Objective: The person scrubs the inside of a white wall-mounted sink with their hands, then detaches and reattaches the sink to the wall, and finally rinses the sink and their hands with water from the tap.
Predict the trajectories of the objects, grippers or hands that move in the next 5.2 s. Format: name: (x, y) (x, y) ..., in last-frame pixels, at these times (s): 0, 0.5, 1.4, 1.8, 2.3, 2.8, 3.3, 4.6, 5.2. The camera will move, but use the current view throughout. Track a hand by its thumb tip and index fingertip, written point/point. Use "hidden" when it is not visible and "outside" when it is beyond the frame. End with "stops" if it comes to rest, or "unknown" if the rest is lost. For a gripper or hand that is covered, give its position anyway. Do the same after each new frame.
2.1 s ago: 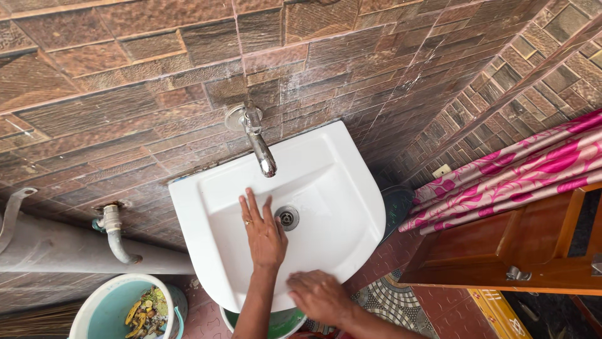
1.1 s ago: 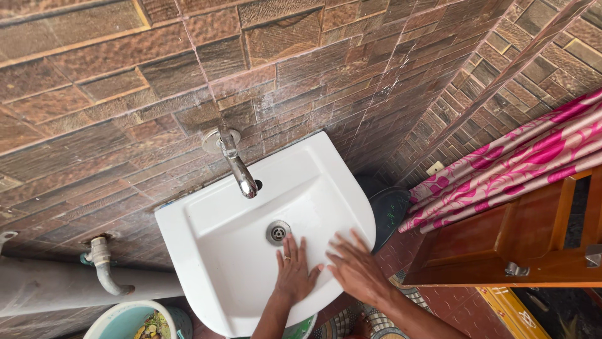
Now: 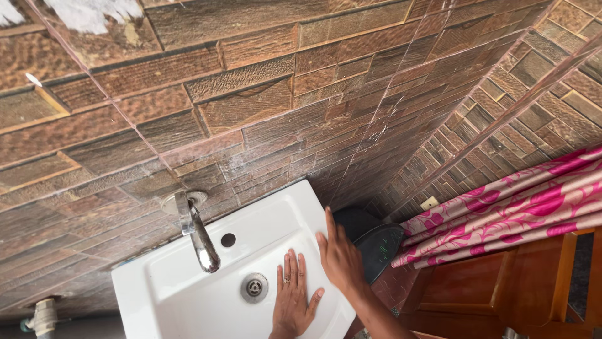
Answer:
left hand: (323, 287)/(298, 255) (328, 283)/(304, 250) (330, 279)/(303, 247) (331, 282)/(305, 248) (327, 280)/(301, 243) (303, 338)/(293, 305) outside outside outside
right hand: (320, 237)/(332, 210) (327, 244)/(344, 215) (322, 231)/(330, 199) (302, 196)/(319, 166) (329, 268)/(351, 238) (323, 299)/(325, 272) outside outside/(332, 336) outside

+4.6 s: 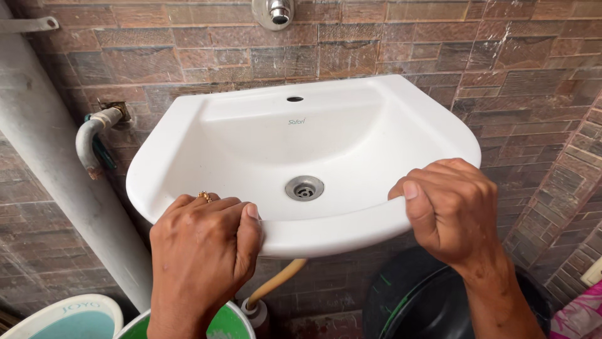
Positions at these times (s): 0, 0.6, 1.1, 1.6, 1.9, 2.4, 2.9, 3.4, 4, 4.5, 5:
left hand: (249, 204)/(243, 234) (270, 265)/(262, 289) (266, 260)/(259, 273) (262, 252)/(253, 269) (266, 243)/(260, 250) (435, 215)/(410, 249) (433, 211)/(412, 239) (443, 215)/(424, 224) (450, 213)/(430, 228) (450, 219)/(432, 236) (409, 242)/(385, 267)
right hand: (414, 178)/(398, 200) (284, 291)/(291, 276) (418, 262)/(397, 235) (282, 282)/(291, 265) (476, 202)/(434, 198) (466, 239)/(454, 193) (462, 162)/(433, 139) (476, 164)/(444, 135) (509, 232)/(502, 182) (477, 149)/(440, 156) (489, 233)/(459, 231)

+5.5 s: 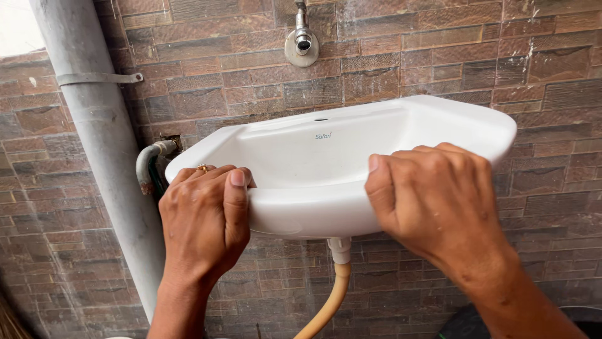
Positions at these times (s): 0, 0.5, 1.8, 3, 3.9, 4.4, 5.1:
left hand: (235, 171)/(249, 187) (228, 187)/(227, 211) (181, 160)/(204, 173) (177, 160)/(201, 175) (176, 144)/(211, 139) (165, 193)/(162, 156) (189, 141)/(215, 130)
right hand: (374, 160)/(380, 175) (374, 199)/(388, 182) (250, 241)/(203, 229) (297, 208)/(337, 202) (175, 200)/(223, 216) (179, 200)/(222, 214) (180, 191)/(224, 216)

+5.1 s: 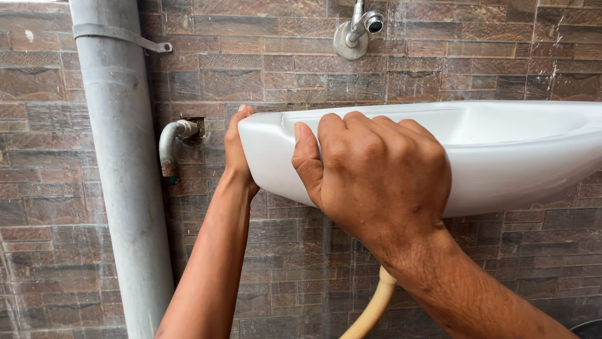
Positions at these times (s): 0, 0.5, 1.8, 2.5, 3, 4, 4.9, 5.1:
left hand: (239, 108)/(259, 104) (292, 116)/(301, 139) (279, 109)/(300, 137) (281, 111)/(295, 138) (274, 113)/(292, 140) (280, 120)/(294, 140) (285, 202)/(277, 175) (331, 293)/(333, 290)
right hand: (301, 125)/(345, 164) (448, 156)/(455, 152) (328, 226)/(291, 198) (357, 206)/(351, 151) outside/(580, 98) (369, 248)/(380, 225) (382, 293)/(384, 278) (367, 303)/(383, 290)

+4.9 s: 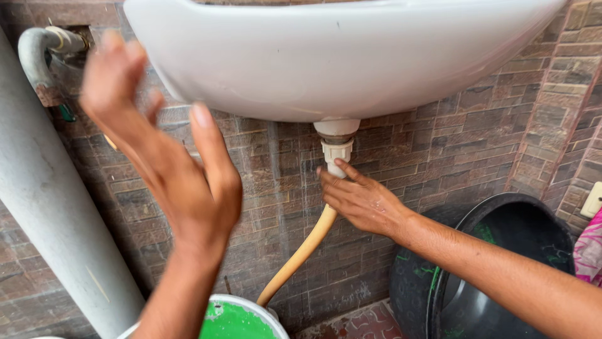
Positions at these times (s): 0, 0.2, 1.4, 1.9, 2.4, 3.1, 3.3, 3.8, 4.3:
green bucket with white rim: (224, 325) (224, 325) (224, 325) (224, 325) (224, 325) (224, 325) (224, 325) outside outside
left hand: (203, 118)/(184, 79) (281, 221)/(282, 218) (288, 305)/(283, 296) (290, 315)/(282, 298) (282, 298)/(268, 274) (289, 297)/(280, 261) (282, 289)/(283, 265) (277, 336)/(268, 330) outside
right hand: (331, 212)/(332, 198) (317, 224)/(331, 209) (309, 262)/(313, 242) (296, 264)/(302, 241) (327, 209)/(332, 199) (304, 297)/(297, 286) (301, 315)/(294, 314) outside outside

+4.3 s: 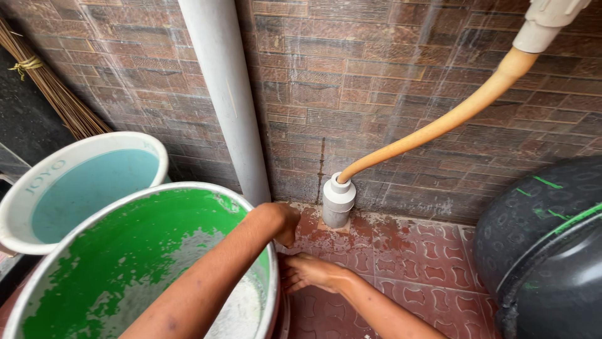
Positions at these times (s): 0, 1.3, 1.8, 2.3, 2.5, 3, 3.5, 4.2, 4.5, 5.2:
green bucket with white rim: (150, 273) (193, 195) hidden hidden hidden hidden hidden hidden hidden hidden
left hand: (284, 244)/(282, 235) (347, 194)/(329, 177) (346, 197)/(330, 181) (345, 198)/(327, 183) (342, 197)/(325, 183) (341, 199)/(326, 182) (346, 198)/(328, 182) (342, 200)/(328, 182) (346, 197)/(330, 181) (357, 192)/(336, 172)
right hand: (285, 259)/(272, 266) (348, 184)/(352, 174) (375, 160)/(381, 161) (394, 147)/(395, 147) (419, 140)/(433, 118) (343, 193)/(337, 181) (452, 128)/(455, 100) (352, 179)/(351, 175) (374, 165)/(374, 163) (361, 192)/(354, 179)

